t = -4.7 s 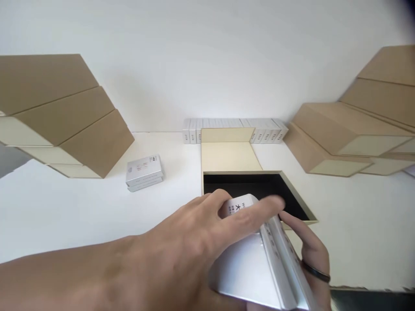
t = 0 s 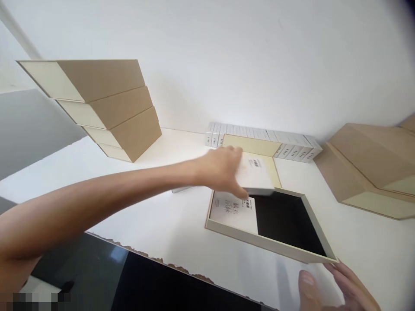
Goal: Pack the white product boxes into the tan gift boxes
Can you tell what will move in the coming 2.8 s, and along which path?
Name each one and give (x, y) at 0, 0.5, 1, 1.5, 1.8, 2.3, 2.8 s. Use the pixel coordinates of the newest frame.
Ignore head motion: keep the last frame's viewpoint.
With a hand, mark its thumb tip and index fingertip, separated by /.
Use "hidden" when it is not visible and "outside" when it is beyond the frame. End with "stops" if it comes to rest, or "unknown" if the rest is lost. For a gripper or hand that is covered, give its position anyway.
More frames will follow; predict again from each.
white product box: (252, 173) (286, 225) (286, 225) (286, 225) hidden hidden hidden
white product box: (183, 188) (183, 188) (201, 163) (286, 176) (287, 227) (290, 229) (290, 230)
left hand: (249, 200)/(237, 166) (268, 205)/(254, 180) (199, 174)/(194, 149) (292, 199)/(274, 171) (282, 273)/(266, 216) (274, 257)/(270, 218) (277, 256)/(272, 215)
right hand: (294, 264)/(323, 267) (301, 272)/(334, 273) (298, 268)/(330, 270) (302, 273)/(333, 272) (306, 276)/(333, 273) (308, 279)/(331, 274) (309, 279)/(331, 274)

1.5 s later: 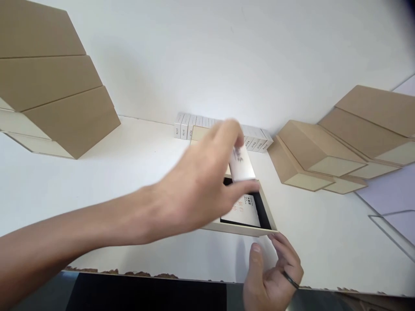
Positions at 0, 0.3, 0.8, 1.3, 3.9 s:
white product box: (240, 164) (244, 210) (246, 211) (246, 211) (252, 214)
tan gift box with hinged lid: (250, 207) (250, 207) (250, 207) (250, 207) (220, 197)
left hand: (245, 186)/(232, 160) (238, 250)/(228, 203) (233, 238)/(231, 204) (235, 236)/(233, 201) (188, 155)/(193, 157)
right hand: (253, 245)/(274, 239) (256, 247)/(274, 240) (257, 249)/(273, 241) (258, 249)/(273, 241) (330, 254)/(311, 246)

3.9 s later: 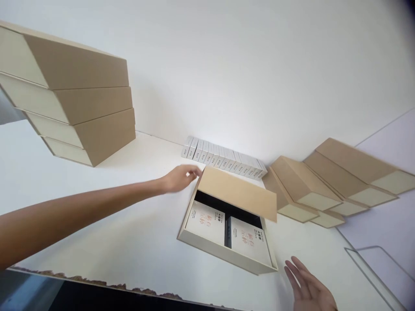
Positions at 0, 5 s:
row of white product boxes: (224, 159) (247, 201)
left hand: (199, 177)/(203, 180) (197, 181)/(186, 170)
right hand: (318, 285)/(303, 277) (290, 244)/(307, 240)

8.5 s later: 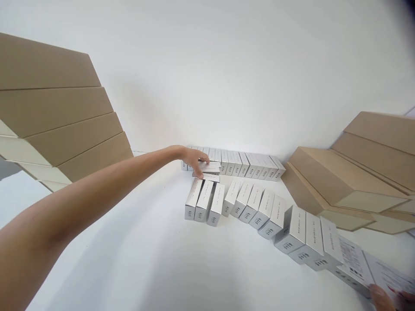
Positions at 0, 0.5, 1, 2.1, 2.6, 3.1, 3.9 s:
row of white product boxes: (266, 212) (266, 212) (266, 212) (266, 212) (266, 212) (266, 212) (244, 202)
bunch of three white product boxes: (210, 169) (209, 169) (172, 177) (174, 206) (174, 205) (174, 205) (177, 196)
white product box: hidden hidden (393, 285) (398, 289) outside outside (381, 280)
white product box: (350, 263) (350, 263) (350, 263) (350, 263) (347, 261) (341, 247) (339, 248)
left hand: (202, 179)/(208, 164) (208, 180)/(210, 164) (177, 177)/(169, 166) (180, 220)/(166, 193) (172, 235)/(164, 196) (165, 245)/(163, 203) (182, 211)/(172, 184)

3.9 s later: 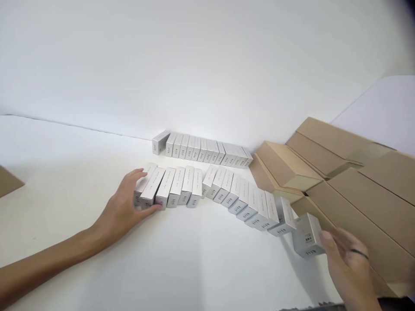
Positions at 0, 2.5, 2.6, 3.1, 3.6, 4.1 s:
row of white product boxes: (224, 188) (204, 169) (206, 169) (207, 169) (207, 167) (203, 167)
bunch of three white product boxes: (152, 186) (157, 163) (158, 162) (161, 161) stops
left hand: (159, 201)/(146, 173) (170, 179)/(146, 154) (173, 179)/(148, 154) (174, 179)/(149, 152) stops
right hand: (319, 228)/(329, 222) (254, 166)/(252, 168) unknown

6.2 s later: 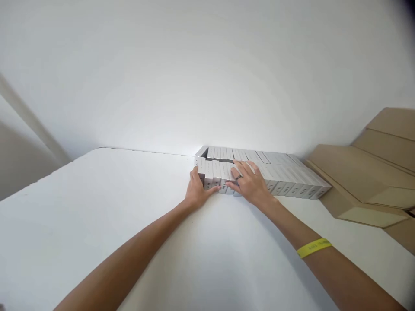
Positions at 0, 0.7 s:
right hand: (226, 182)/(230, 170) (212, 180)/(215, 167)

